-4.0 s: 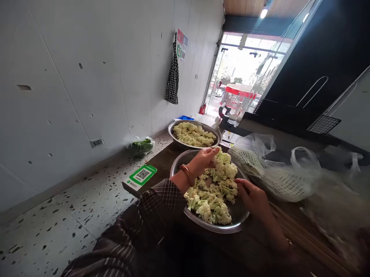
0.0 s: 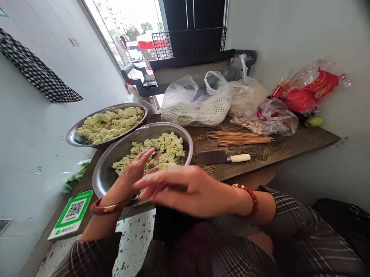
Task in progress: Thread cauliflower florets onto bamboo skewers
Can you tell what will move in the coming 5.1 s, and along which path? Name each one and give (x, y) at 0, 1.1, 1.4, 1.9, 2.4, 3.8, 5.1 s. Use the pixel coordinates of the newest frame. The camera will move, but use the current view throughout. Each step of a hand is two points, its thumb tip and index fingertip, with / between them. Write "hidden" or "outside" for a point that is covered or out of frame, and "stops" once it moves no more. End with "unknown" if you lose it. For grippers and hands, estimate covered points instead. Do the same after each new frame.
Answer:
thin bamboo skewer: hidden hidden hidden hidden (172, 150) hidden (156, 136)
left hand: (156, 166)/(155, 150) (156, 164)/(155, 149) (156, 164)/(155, 149) (155, 166)/(154, 151) (153, 168)/(154, 156) (130, 132)/(135, 130) (139, 130)/(138, 136)
right hand: (161, 185)/(145, 179) (215, 145)/(215, 145) (215, 142)/(215, 144) (202, 125)/(201, 125) (170, 150)/(163, 150) unknown

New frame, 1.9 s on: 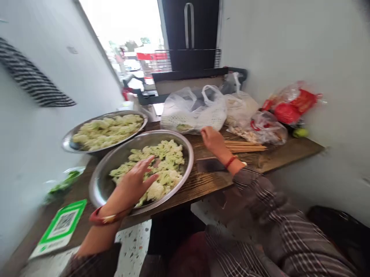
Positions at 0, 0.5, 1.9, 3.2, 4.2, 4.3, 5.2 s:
thin bamboo skewer: hidden (175, 157) hidden (159, 143) (164, 145) stops
long-stemmed cauliflower floret: hidden hidden hidden (141, 137) (151, 136) stops
left hand: (157, 173)/(156, 157) (154, 174)/(155, 163) (137, 139)/(140, 137) (142, 137)/(141, 143) (149, 138)/(149, 141) (149, 137)/(149, 140) (150, 138)/(151, 144)
right hand: (202, 133)/(200, 133) (173, 156)/(167, 157) unknown

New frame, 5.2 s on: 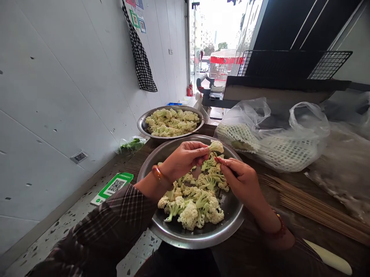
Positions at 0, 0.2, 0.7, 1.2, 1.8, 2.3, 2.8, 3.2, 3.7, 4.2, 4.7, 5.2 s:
thin bamboo skewer: (222, 161) (224, 164) (220, 163) (234, 163) (232, 162) (232, 160) (225, 161) (219, 158) (220, 162) stops
long-stemmed cauliflower floret: (215, 147) (221, 153) (214, 144) (230, 146) (228, 146) (228, 146) (221, 150) (218, 153) (218, 154) (214, 157) stops
small cauliflower floret: hidden hidden hidden hidden hidden (202, 156) (205, 151) (208, 148) (201, 147) (194, 143) (195, 140) (196, 139)
left hand: (213, 150)/(208, 155) (219, 156)/(215, 160) (213, 145)/(207, 151) (211, 155)/(212, 157) (206, 166)/(206, 168) (207, 159)/(205, 161) (206, 143)/(202, 147) (208, 148)/(206, 144) (206, 146)/(200, 146) (198, 137)/(196, 141) (195, 133)/(197, 138) (195, 133)/(197, 138)
right hand: (220, 165)/(212, 161) (220, 164)/(214, 165) (219, 167)/(213, 161) (229, 157)/(223, 153) (228, 156)/(220, 153) (228, 156)/(220, 152) (223, 159)/(216, 156) (218, 163)/(212, 161) (218, 164)/(212, 161) (216, 167)/(210, 163) stops

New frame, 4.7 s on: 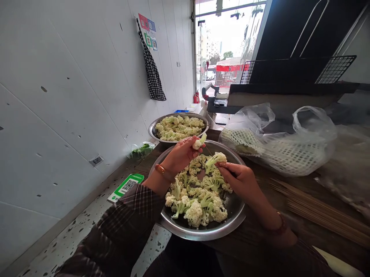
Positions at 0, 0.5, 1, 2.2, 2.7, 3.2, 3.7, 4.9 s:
thin bamboo skewer: (220, 165) (222, 164) (223, 165) (219, 168) (220, 167) (223, 166) (220, 166) (243, 173)
long-stemmed cauliflower floret: (217, 159) (218, 158) (219, 159) (218, 161) (219, 160) (223, 157) (217, 155) (234, 150)
small cauliflower floret: (199, 142) (201, 142) (203, 143) (201, 149) (202, 151) (214, 156) (208, 154) (226, 148)
left hand: (199, 136)/(202, 141) (200, 136)/(202, 140) (202, 139)/(203, 142) (206, 147)/(202, 150) (207, 149)/(203, 152) (217, 154)/(214, 157) (212, 149)/(210, 156) (208, 172)/(211, 171)
right hand: (220, 168)/(214, 165) (220, 167)/(214, 164) (221, 167)/(214, 165) (220, 170)/(216, 174) (221, 169)/(218, 176) (221, 165)/(218, 170) (219, 168)/(215, 173) (234, 155)/(226, 160)

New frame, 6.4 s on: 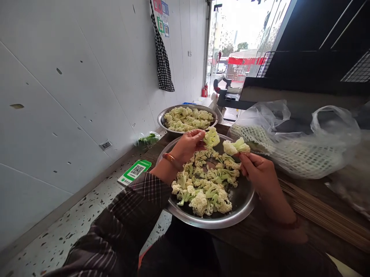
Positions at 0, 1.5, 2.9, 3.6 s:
thin bamboo skewer: (243, 159) (242, 188) (242, 188) hidden
long-stemmed cauliflower floret: (240, 147) (235, 164) hidden hidden
broad cauliflower floret: (212, 138) (225, 153) (213, 137) (212, 133)
cleaver with cream handle: (332, 261) (332, 261) (322, 181) (238, 144)
left hand: (208, 132)/(205, 135) (228, 152)/(225, 146) (215, 136)/(214, 127) (213, 131)/(211, 125)
right hand: (239, 155)/(236, 164) (245, 156)/(240, 146) (301, 187)/(296, 202) (230, 151)/(227, 159)

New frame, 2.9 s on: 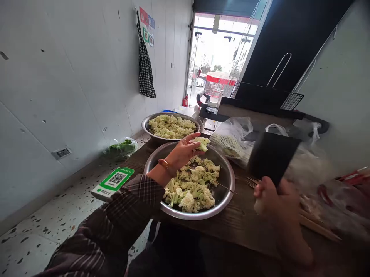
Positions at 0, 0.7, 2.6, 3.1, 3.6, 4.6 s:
cleaver with cream handle: (270, 169) (222, 145) (223, 146) (223, 146) (225, 146) (227, 144)
left hand: (202, 143)/(201, 135) (202, 139)/(199, 134) (208, 142)/(209, 137) (210, 144)/(213, 141) (213, 147)/(216, 144) (214, 156)/(212, 156)
right hand: (261, 177)/(259, 189) (215, 154)/(212, 161) (214, 155)/(214, 163) (215, 155)/(215, 166) unknown

